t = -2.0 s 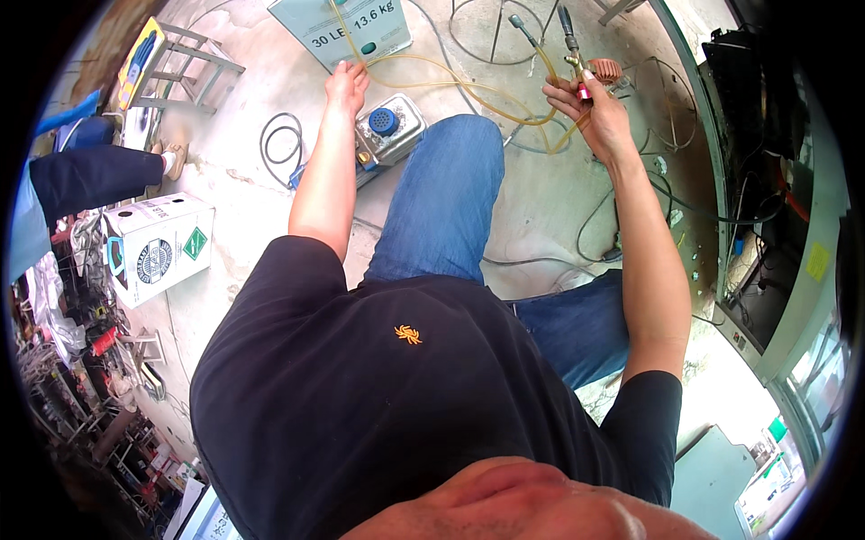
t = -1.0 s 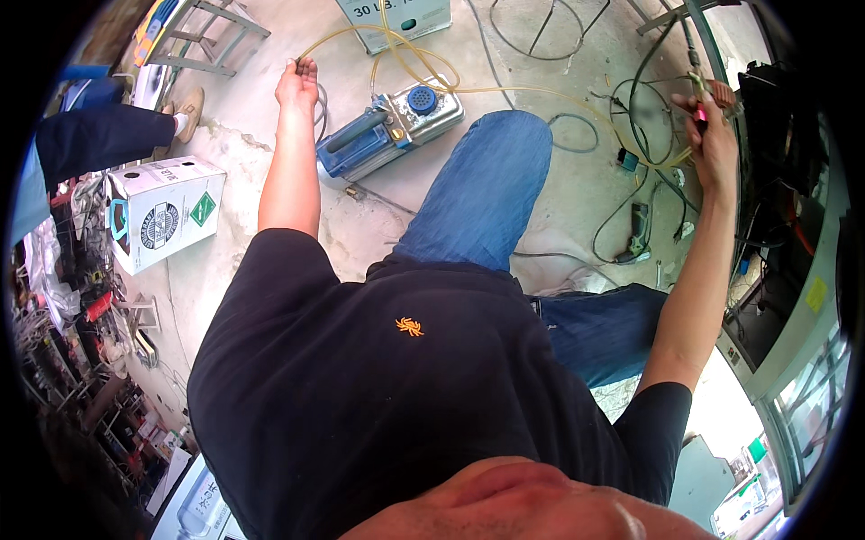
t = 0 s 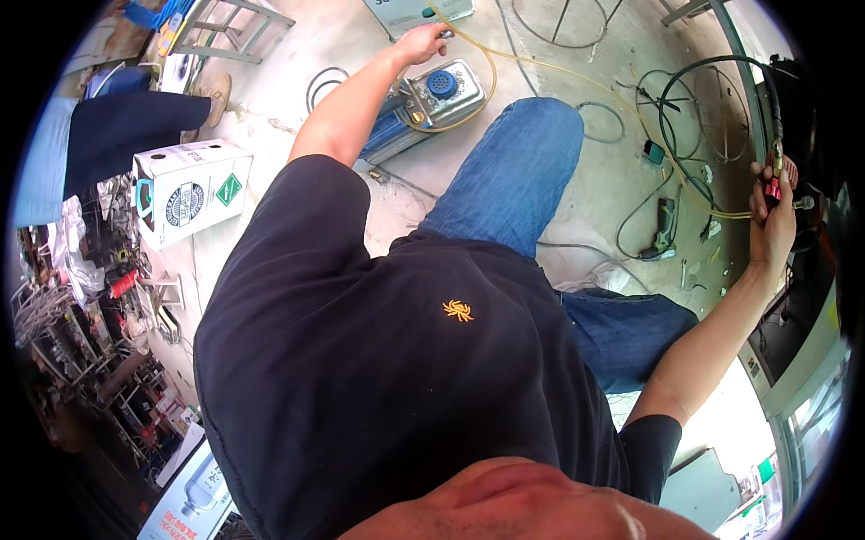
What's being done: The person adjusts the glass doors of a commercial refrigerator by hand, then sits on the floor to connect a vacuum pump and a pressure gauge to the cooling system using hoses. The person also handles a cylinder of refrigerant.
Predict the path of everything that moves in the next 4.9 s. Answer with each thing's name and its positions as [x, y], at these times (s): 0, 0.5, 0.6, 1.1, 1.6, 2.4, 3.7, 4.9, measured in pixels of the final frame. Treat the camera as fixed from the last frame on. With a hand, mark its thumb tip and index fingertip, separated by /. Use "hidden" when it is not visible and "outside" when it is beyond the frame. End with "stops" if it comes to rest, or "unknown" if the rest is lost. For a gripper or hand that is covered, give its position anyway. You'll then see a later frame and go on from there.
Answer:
pressure gauge with brass valve and red knob: [781, 173] [771, 208] [766, 197] [734, 171] [770, 162] [763, 173] [758, 165] [758, 165]
long yellow charging hose: [595, 81] [624, 162] [632, 138] [662, 174] [658, 192] [646, 214] stops
short yellow vacuum pump hose: [487, 97] [480, 93] [484, 90] [510, 78] stops
dark teal rubber hose: [669, 88] [693, 139] [695, 135] [698, 80] [702, 58] [683, 76] [675, 84] [675, 82]
left hand: [437, 42]/[443, 33] [417, 26]/[410, 19] [418, 13]/[409, 7] [734, 145]/[736, 169] [774, 137]/[786, 131] [764, 161]/[772, 147] [755, 158]/[766, 149] [756, 152]/[766, 146]
right hand: [780, 172]/[768, 156] [768, 212]/[747, 210] [764, 207]/[741, 207] [730, 191]/[706, 202] [738, 191]/[722, 188] [740, 194]/[732, 194] [745, 193]/[726, 184] [736, 181]/[719, 185]

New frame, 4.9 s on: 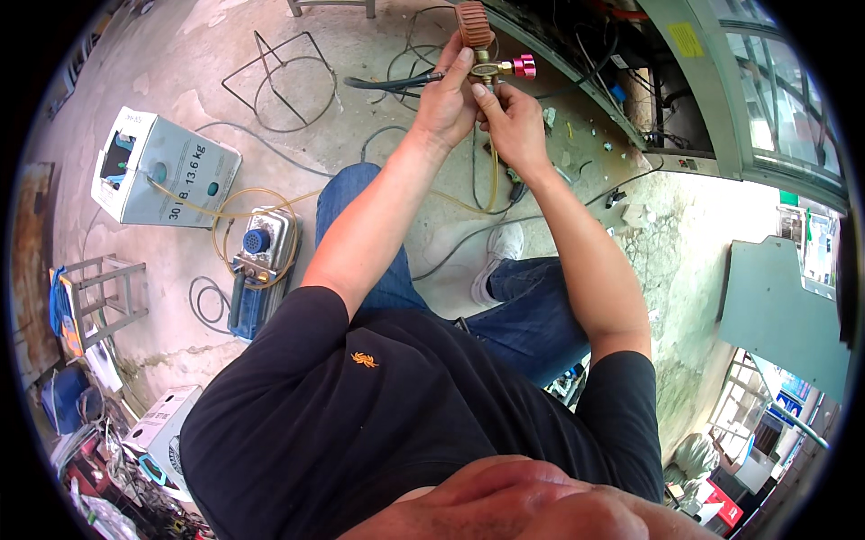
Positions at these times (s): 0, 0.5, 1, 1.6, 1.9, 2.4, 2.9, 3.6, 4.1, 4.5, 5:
pressure gauge with brass valve and red knob: [481, 50] [485, 47] [501, 87] [535, 120] [544, 166] [583, 170] [568, 164] [576, 158] [565, 155] [546, 144] [517, 129]
long yellow charging hose: [441, 194] [447, 187] [307, 188] [311, 177] [364, 151] [392, 144] [391, 146] [379, 149] [362, 149] [383, 144] [342, 118]
dark teal rubber hose: [359, 84] [366, 81] [382, 78] [410, 89] [353, 94] [417, 69] [420, 93] [484, 126] [450, 115] [370, 62] [349, 39]
left hand: [465, 46]/[474, 27] [461, 44]/[481, 26] [486, 91]/[503, 69] [146, 126]/[141, 126] [124, 156]/[120, 152] [108, 155]/[109, 157] [126, 152]/[126, 155] [127, 153]/[115, 155] [111, 166]/[104, 163] [123, 151]/[112, 162] [490, 153]/[498, 119]
right hand: [478, 86]/[475, 102] [480, 87]/[478, 99] [495, 115]/[507, 133] [522, 157]/[531, 161] [517, 196]/[519, 172] [537, 197]/[539, 172] [526, 191]/[527, 169] [532, 190]/[534, 168] [524, 187]/[525, 164] [513, 178]/[512, 155] [478, 168]/[477, 146]

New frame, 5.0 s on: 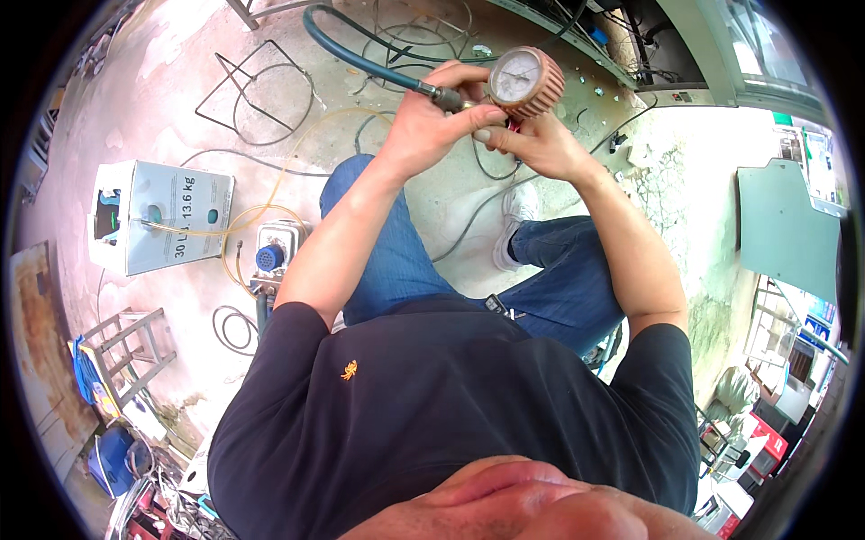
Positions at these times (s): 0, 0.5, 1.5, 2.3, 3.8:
pressure gauge with brass valve and red knob: [514, 89] [538, 83] [543, 90] [537, 86] [465, 86]
long yellow charging hose: [331, 113] [337, 118] [317, 157] [318, 161] [295, 188]
dark teal rubber hose: [319, 34] [427, 31] [434, 48] [421, 52] [339, 119]
left hand: [492, 119]/[492, 82] [507, 110]/[503, 94] [490, 115]/[488, 126] [487, 111]/[493, 143] [379, 150]/[365, 143]
right hand: [483, 135]/[476, 114] [492, 128]/[492, 131] [500, 120]/[509, 137] [497, 122]/[512, 141] [462, 103]/[479, 120]

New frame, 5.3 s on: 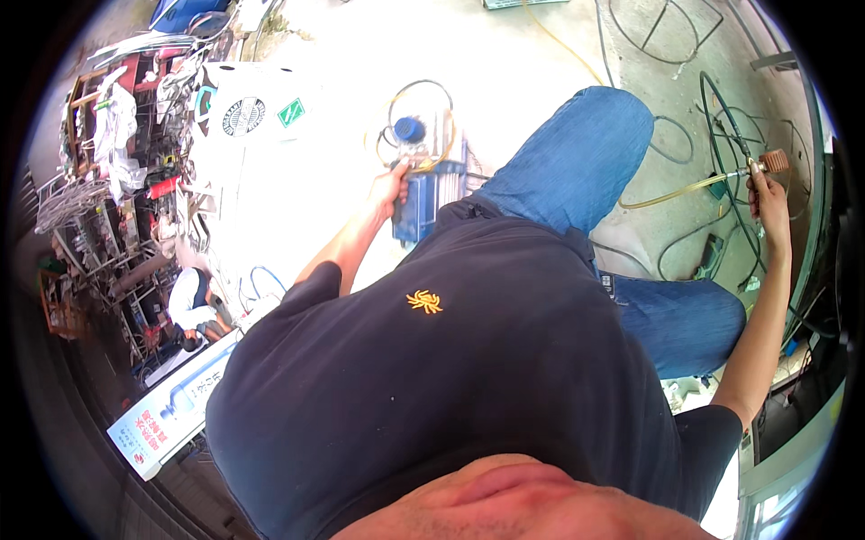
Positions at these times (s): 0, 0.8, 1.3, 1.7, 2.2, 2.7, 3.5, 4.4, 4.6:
pressure gauge with brass valve and red knob: [766, 165] [702, 137] [669, 200] [675, 204] stops
long yellow charging hose: [592, 74] [614, 90] [606, 234] stops
short yellow vacuum pump hose: [450, 128] [336, 235] hidden hidden hidden hidden [331, 231] stops
blue and silver vacuum pump: [430, 175] [371, 247] hidden hidden hidden hidden [354, 238] stops
pale blue boxed refrigerant cylinder: [524, 4] [524, 4] [524, 4] [524, 4] outside outside outside [487, 38] [492, 38]
dark teal rubber hose: [707, 94] [696, 81] [706, 127] [709, 143] stops
left hand: [406, 161]/[403, 180] [360, 253]/[375, 266] [338, 23]/[334, 28] outside outside outside [503, 64]/[518, 74] [527, 71]/[527, 51] unknown
right hand: [753, 164]/[749, 185] [685, 140]/[685, 157] [658, 217]/[668, 216] [668, 233]/[669, 235] [663, 256]/[664, 259] [710, 216]/[709, 216] outside outside outside

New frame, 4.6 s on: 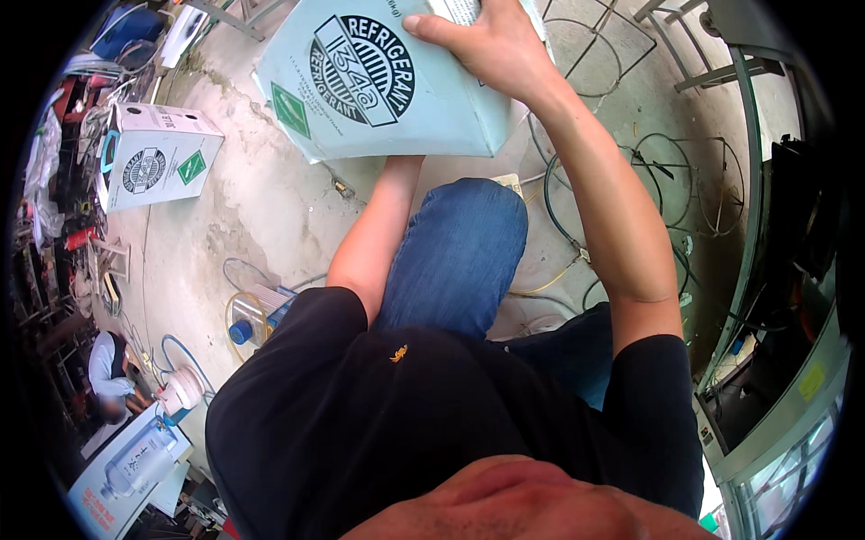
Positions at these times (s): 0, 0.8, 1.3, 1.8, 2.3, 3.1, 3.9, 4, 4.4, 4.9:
pale blue boxed refrigerant cylinder: [399, 78] [421, 56] [590, 90] [800, 293] [784, 260] [754, 220] [441, 81] [398, 88] [367, 53] [420, 17]
right hand: [404, 16]/outside [344, 80]/[402, 34] [340, 115]/[395, 23] [357, 81]/outside [368, 99]/[425, 22] [408, 80]/[454, 15] [504, 8]/outside [486, 24]/[481, 35] [460, 2]/[473, 5] [486, 3]/[464, 10]

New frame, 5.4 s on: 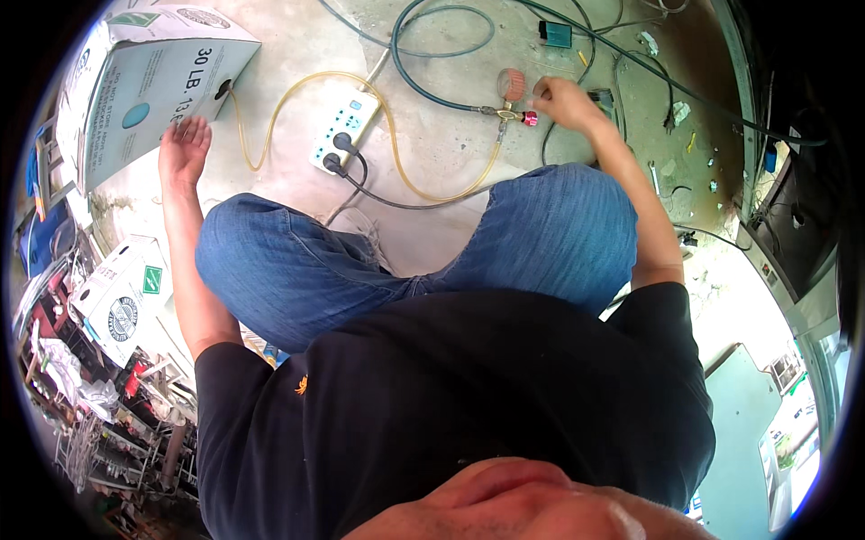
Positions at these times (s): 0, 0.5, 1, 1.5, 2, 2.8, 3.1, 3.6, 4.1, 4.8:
pressure gauge with brass valve and red knob: [510, 97] [490, 72] [496, 61] [483, 33] [484, 33] [480, 37] [480, 33] [482, 31] [480, 33] [472, 20]
long yellow charging hose: [372, 89] [355, 79] [346, 80] [316, 92] [274, 111] stops
dark teal rubber hose: [595, 35] [572, 17] [566, 22] [565, 42] [580, 37] stops
left hand: [173, 123]/[191, 116] [426, 130]/[408, 111] [478, 100]/[468, 67] [474, 63]/[454, 40] [478, 63]/[455, 35] [471, 67]/[454, 39] [467, 63]/[448, 38] [473, 59]/[452, 36] [466, 62]/[450, 35] [467, 47]/[447, 24]
right hand: [531, 102]/[540, 94] [488, 104]/[493, 94] [451, 130]/[436, 134] [428, 88]/[431, 81] [435, 87]/[436, 83] [429, 96]/[429, 80] [431, 92]/[432, 82] [433, 89]/[437, 80] [450, 92]/[444, 73] [438, 90]/[450, 57]

